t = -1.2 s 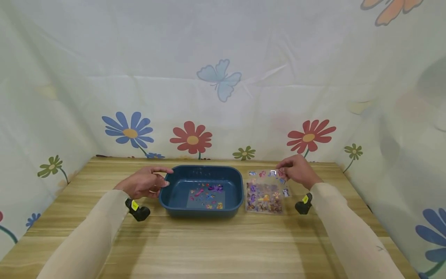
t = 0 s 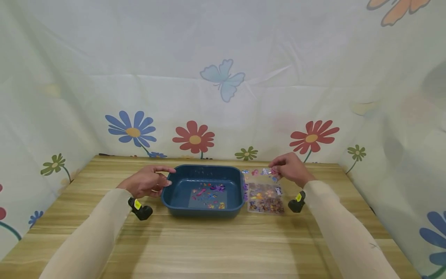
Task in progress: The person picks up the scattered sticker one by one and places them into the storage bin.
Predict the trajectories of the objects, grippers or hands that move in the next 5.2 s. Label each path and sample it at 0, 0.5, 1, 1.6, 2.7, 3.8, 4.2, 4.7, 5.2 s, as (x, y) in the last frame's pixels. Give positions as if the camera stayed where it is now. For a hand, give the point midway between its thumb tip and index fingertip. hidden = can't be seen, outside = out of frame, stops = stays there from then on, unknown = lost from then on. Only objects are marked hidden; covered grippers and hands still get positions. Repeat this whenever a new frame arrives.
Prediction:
clear sticker sheet with purple, pink and orange figures: (261, 184) (255, 185) (251, 184) (246, 184) (235, 184) (226, 186) (221, 186) (217, 188) (214, 189)
right hand: (266, 166) (260, 166) (257, 166) (253, 166) (245, 166) (236, 167) (232, 167) (228, 168) (226, 169)

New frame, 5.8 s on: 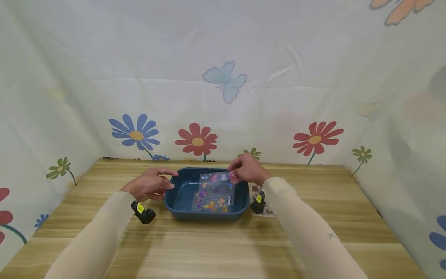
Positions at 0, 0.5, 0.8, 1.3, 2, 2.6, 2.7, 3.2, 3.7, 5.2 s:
right hand: (226, 172) (224, 173) (222, 174) (220, 176) (219, 179) (220, 180) (220, 180) (224, 178) (224, 175) (243, 172)

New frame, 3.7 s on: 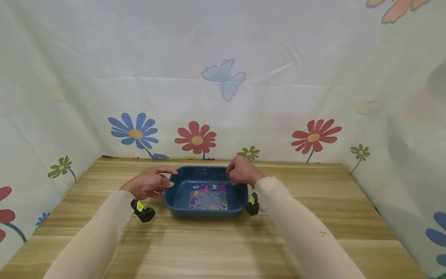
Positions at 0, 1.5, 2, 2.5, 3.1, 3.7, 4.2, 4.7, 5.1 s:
right hand: (224, 174) (242, 170) (256, 171) (270, 177) (274, 184) (274, 184) (272, 182) (273, 177) (275, 178)

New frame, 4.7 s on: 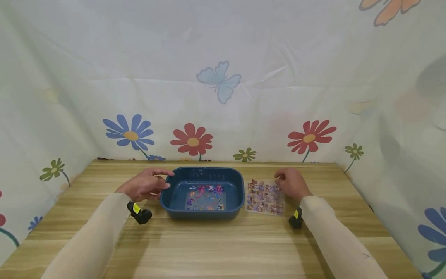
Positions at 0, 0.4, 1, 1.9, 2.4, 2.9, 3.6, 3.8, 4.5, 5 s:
clear sticker sheet with small pastel figures: (265, 196) (265, 196) (267, 193) (270, 186) (269, 185) (263, 185) (253, 185) (250, 184) (238, 185) (232, 186)
right hand: (270, 178) (272, 178) (274, 175) (276, 168) (275, 168) (268, 168) (259, 167) (256, 167) (246, 167) (239, 167)

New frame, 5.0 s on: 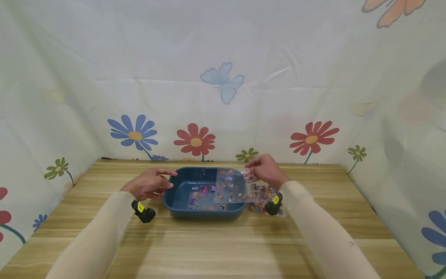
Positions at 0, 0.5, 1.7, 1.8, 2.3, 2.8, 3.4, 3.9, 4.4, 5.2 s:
clear sticker sheet with small pastel figures: (235, 186) (228, 186) (217, 186) (216, 187) (212, 190) (209, 192) (208, 194) stops
right hand: (242, 168) (237, 168) (226, 167) (224, 167) (221, 168) (218, 171) (216, 175) (218, 177) (219, 176) (223, 180)

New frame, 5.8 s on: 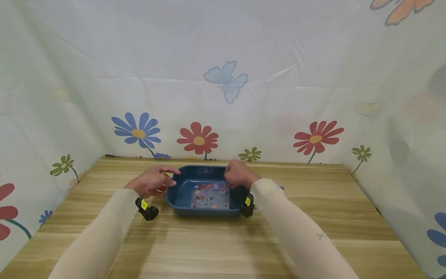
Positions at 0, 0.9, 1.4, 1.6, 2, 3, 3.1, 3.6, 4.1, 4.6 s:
right hand: (224, 178) (223, 175) (229, 173) (233, 172) (242, 172) (263, 178) (265, 179) (273, 182) (278, 185) (277, 185)

